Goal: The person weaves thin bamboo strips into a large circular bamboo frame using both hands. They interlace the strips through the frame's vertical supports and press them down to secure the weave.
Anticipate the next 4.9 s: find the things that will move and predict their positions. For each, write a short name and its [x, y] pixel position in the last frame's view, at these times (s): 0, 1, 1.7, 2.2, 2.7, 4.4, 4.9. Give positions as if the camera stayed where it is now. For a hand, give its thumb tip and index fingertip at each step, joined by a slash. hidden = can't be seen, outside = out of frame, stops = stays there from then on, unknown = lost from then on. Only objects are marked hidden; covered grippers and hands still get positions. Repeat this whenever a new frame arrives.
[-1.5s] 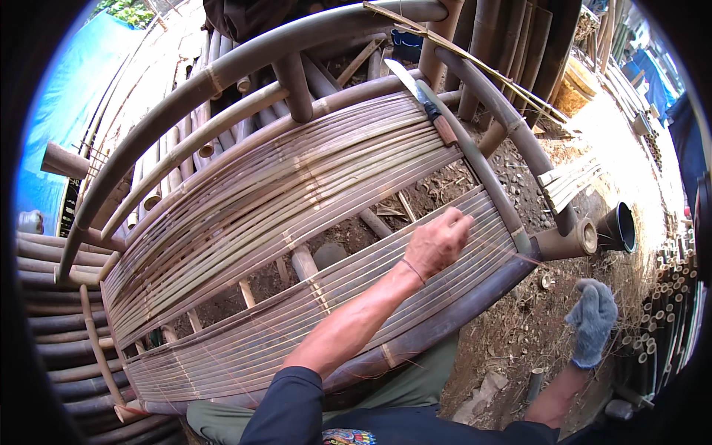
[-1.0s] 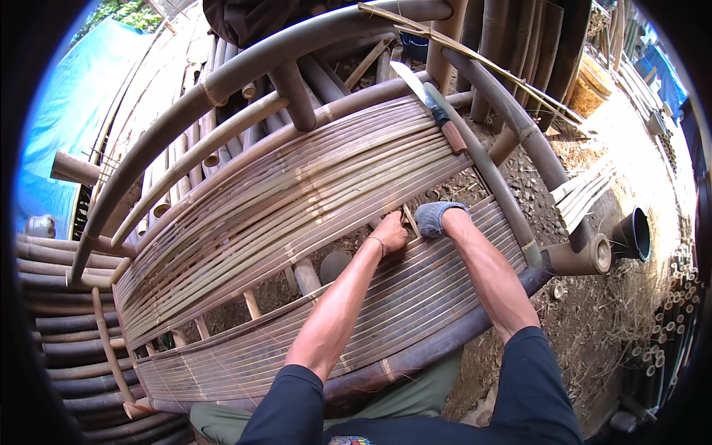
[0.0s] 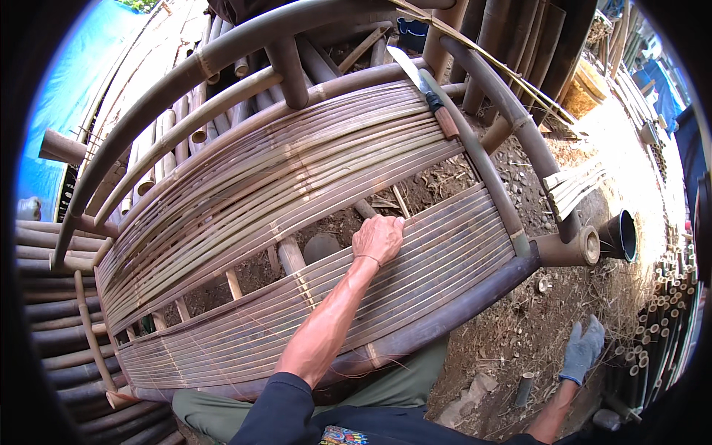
thin reddish binding cord: [428, 243] [423, 214] [438, 213] [428, 246] [428, 266] hidden hidden
thin reddish binding cord: hidden hidden hidden [258, 336] [285, 329] [240, 299] outside
left hand: [401, 219]/[394, 230] [403, 220]/[391, 230] [409, 221]/[397, 231] [404, 223]/[393, 229] [324, 319]/[345, 306] [238, 294]/[242, 294] [316, 384]/[311, 379]
right hand: [581, 325]/[593, 318] [444, 193]/[447, 196] [464, 210]/[469, 212] [452, 279]/[452, 275] [552, 275]/[540, 277] [236, 303]/[235, 293] [604, 420]/[589, 417]

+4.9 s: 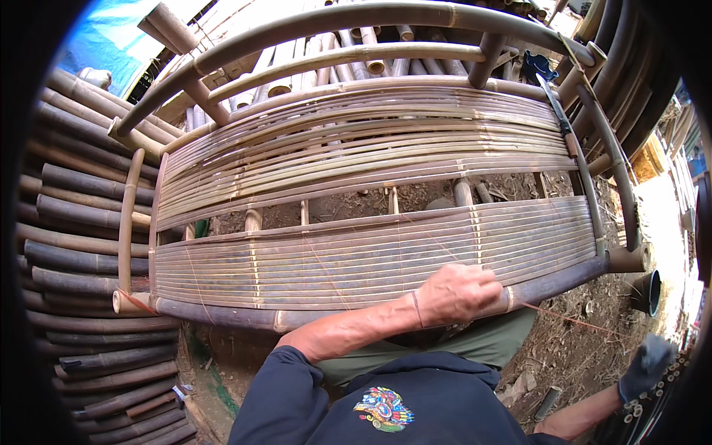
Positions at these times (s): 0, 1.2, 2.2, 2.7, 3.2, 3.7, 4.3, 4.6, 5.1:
thin reddish binding cord: [545, 311] [401, 240] [424, 234] stops
thin reddish binding cord: [325, 270] [325, 270] [313, 267] [303, 240] [323, 218] [305, 214] [313, 306] [283, 214] [315, 255]
left hand: [490, 301]/[486, 295] [393, 215]/[387, 232] [347, 309]/[351, 303] [272, 224]/[275, 220] [318, 220]/[319, 220] [303, 214]/[303, 207] [374, 363]/[370, 356] [291, 216]/[293, 213] [307, 224]/[307, 230]
right hand: [665, 343]/[658, 340] [414, 282]/[413, 275] [589, 286]/[595, 284] [431, 262]/[423, 261] [336, 219]/[341, 220] [315, 238]/[320, 231] [313, 242]/[328, 257] [325, 150]/[317, 182] [341, 298]/[339, 291]

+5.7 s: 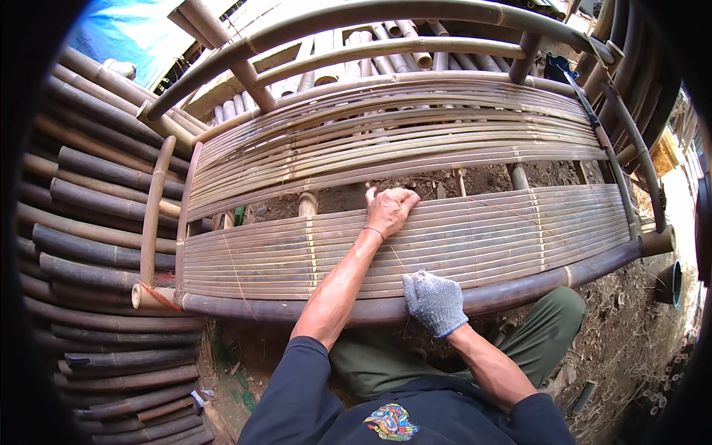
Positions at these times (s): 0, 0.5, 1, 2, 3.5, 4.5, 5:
thin reddish binding cord: [397, 256] [403, 241] [403, 241] hidden hidden hidden hidden
thin reddish binding cord: [233, 265] [232, 273] [328, 246] [251, 213] [201, 282] [225, 245] [233, 237]
long thin bamboo slat: [416, 169] [416, 169] [416, 169] [416, 169] [416, 169] [416, 169] [394, 181]
left hand: [417, 196]/[414, 199] [247, 290]/[229, 293] [284, 246]/[272, 258] [244, 215]/[249, 217] [236, 341]/[231, 335] [228, 224]/[230, 223] [225, 216]/[220, 210]
right hand: [410, 283]/[414, 287] [476, 278]/[466, 277] [587, 190]/[590, 147] [290, 202]/[298, 202] [220, 229]/[233, 239] [260, 278]/[261, 276] [296, 188]/[307, 192]

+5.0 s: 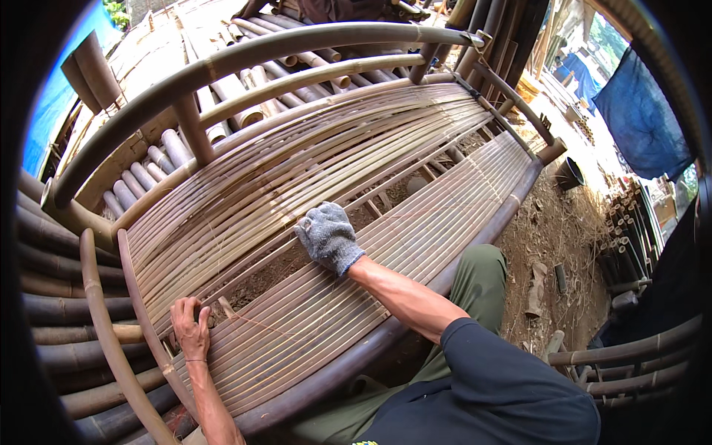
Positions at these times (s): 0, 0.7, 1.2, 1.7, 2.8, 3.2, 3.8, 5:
thin reddish binding cord: [261, 325] [261, 325] [251, 269] [232, 290] [279, 367] [242, 288] [264, 326] [262, 337]
long thin bamboo slat: [384, 187] [390, 203] [379, 210] [390, 208] stops
left hand: [205, 310]/[196, 306] [233, 319]/[217, 308] [217, 301]/[219, 304] [228, 301]/[229, 306] [235, 359]/[232, 338] [227, 307]/[230, 309] [236, 315]/[230, 306] [338, 220]/[339, 220]
right hand: [295, 231]/[305, 231] [329, 214]/[332, 220] [375, 146]/[373, 145] [250, 294]/[253, 289] [244, 296]/[247, 299] [265, 259]/[287, 266] [324, 353]/[314, 346] [459, 161]/[455, 165]

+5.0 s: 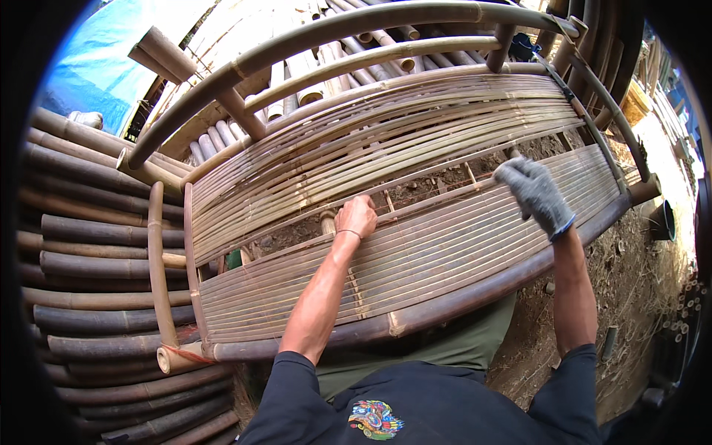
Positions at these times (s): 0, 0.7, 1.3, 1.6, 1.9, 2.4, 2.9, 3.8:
thin reddish binding cord: [428, 189] [389, 203] [446, 218] [415, 212] [412, 231] [418, 238] [422, 246] [418, 244]
left hand: [368, 208]/[372, 208] [387, 213]/[383, 216] [390, 216]/[388, 230] [391, 215]/[390, 229] [393, 214]/[393, 217] [392, 217]/[393, 229] [369, 230]/[361, 210] [323, 246]/[314, 234]
right hand: [496, 177]/[493, 181] [403, 211]/[401, 193] [580, 273]/[594, 254] [432, 225]/[441, 207] [428, 245]/[439, 248] [445, 265]/[457, 266] [453, 279]/[460, 282] [446, 271]/[453, 279]

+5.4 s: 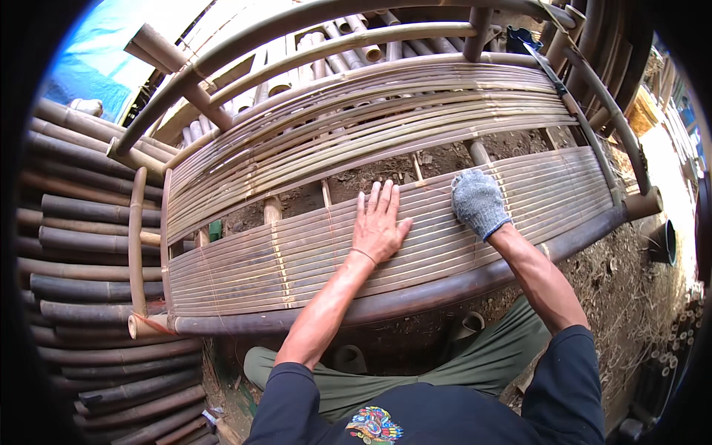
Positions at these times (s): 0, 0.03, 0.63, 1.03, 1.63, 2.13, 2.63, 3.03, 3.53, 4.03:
thin reddish binding cord: [437, 189] [438, 189] [441, 187] [439, 189] [440, 228] [473, 187] [416, 190] [406, 185] [554, 203] [456, 151]
left hand: [413, 223]/[395, 188] [422, 224]/[399, 188] [402, 205]/[406, 196] [392, 201]/[391, 199] [451, 207]/[453, 195] [470, 208]/[471, 190] [406, 192]/[402, 189] [409, 183]/[404, 188] [518, 235]/[513, 230] [412, 167]/[408, 162]
right hand: [461, 189]/[465, 191] [459, 189]/[464, 191] [456, 194]/[461, 193] [455, 194]/[460, 194] [555, 211]/[554, 210] [463, 218]/[457, 181] [436, 177]/[437, 176] [432, 179]/[432, 164] [642, 169]/[633, 183] [491, 117]/[480, 136]

